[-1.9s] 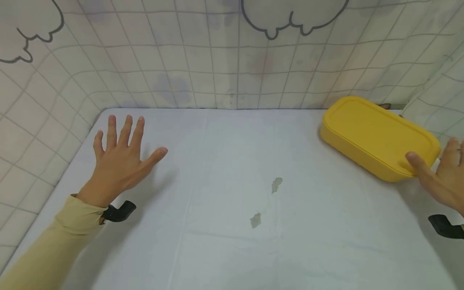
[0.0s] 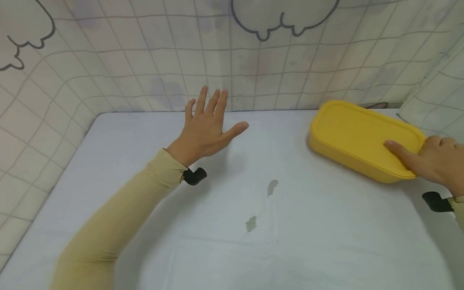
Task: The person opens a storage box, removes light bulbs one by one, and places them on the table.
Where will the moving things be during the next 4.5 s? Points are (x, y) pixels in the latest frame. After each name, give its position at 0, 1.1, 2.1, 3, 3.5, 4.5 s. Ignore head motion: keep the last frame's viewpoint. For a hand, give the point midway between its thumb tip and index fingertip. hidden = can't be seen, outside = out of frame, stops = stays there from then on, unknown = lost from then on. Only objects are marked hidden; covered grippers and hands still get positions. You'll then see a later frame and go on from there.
yellow plastic storage box: (365, 151) (348, 165) (336, 169) (312, 172) (288, 175) (248, 187)
yellow plastic box lid: (370, 138) (353, 152) (339, 157) (313, 162) (290, 166) (248, 180)
left hand: (235, 109) (311, 126) (292, 138) (265, 146) (242, 154) (201, 176)
right hand: (409, 147) (387, 167) (374, 169) (346, 171) (321, 170) (283, 178)

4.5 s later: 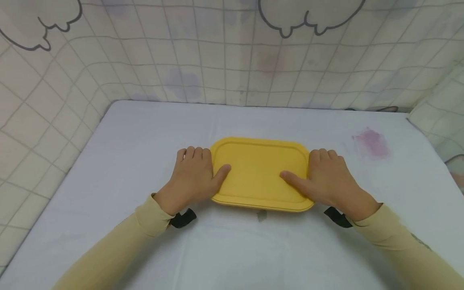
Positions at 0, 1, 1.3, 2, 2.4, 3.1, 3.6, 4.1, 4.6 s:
yellow plastic storage box: (262, 180) (245, 190) stops
yellow plastic box lid: (262, 173) (245, 185) stops
left hand: (217, 167) (199, 179) (199, 180) (199, 172) (197, 163) (200, 164) (199, 165) (196, 167) (195, 169)
right hand: (297, 173) (284, 183) (284, 183) (285, 182) (286, 173) (289, 174) stops

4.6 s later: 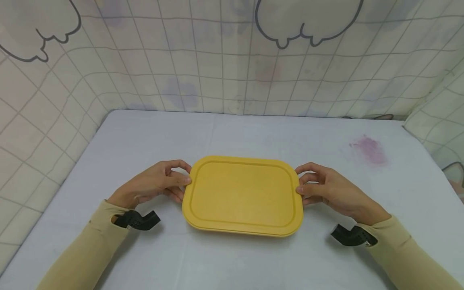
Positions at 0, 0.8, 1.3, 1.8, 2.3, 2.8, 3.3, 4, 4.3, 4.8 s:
yellow plastic box lid: (243, 195) (243, 195) (243, 195) (243, 195) (243, 195) (245, 192) (248, 186) (247, 184) (246, 181) (247, 173)
left hand: (193, 178) (192, 178) (191, 178) (191, 179) (191, 179) (192, 175) (195, 172) (195, 171) (192, 167) (193, 158)
right hand: (292, 182) (292, 182) (293, 182) (294, 182) (295, 181) (296, 178) (301, 174) (300, 174) (299, 172) (302, 164)

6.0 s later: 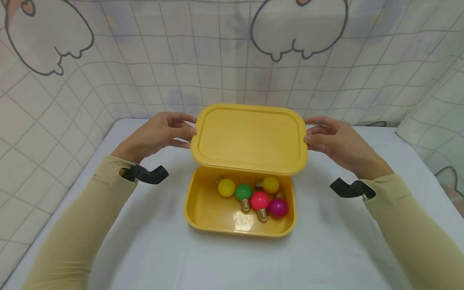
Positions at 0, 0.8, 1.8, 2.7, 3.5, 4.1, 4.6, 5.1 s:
left hand: (198, 129) (202, 125) (207, 135) (209, 136) (206, 128) (202, 132) (203, 148) (203, 165)
right hand: (300, 131) (289, 124) (283, 132) (279, 137) (278, 136) (280, 137) (278, 144) (274, 157)

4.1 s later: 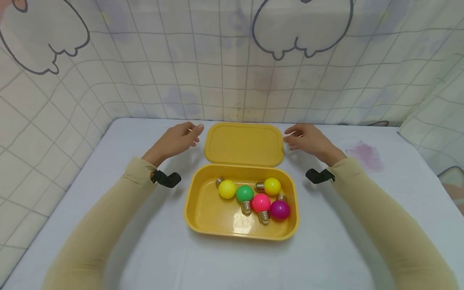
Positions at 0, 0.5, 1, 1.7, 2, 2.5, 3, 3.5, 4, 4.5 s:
pink light bulb: (262, 205) (262, 205) (262, 205) (262, 205) (262, 205) (260, 205) (261, 209) (259, 216) (253, 221) (250, 223)
left hand: (202, 132) (203, 149) (203, 166) (203, 172) (202, 180) (199, 181) (195, 181) stops
right hand: (281, 137) (280, 145) (276, 158) (259, 185) (256, 188) (253, 194) (253, 200) (254, 213) (251, 219) (250, 222)

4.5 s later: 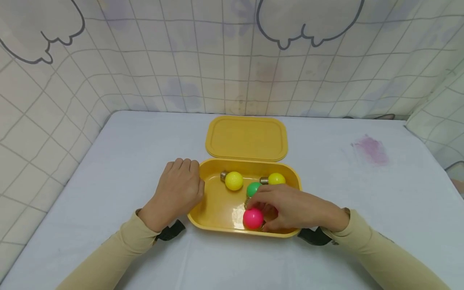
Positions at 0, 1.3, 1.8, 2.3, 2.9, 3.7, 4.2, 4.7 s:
pink light bulb: (254, 219) (251, 222) (249, 222) (250, 221) (250, 220) (267, 208) (282, 194) (295, 182)
right hand: (254, 219) (254, 218) (250, 217) (250, 217) (250, 216) (267, 206) (280, 193) (292, 181)

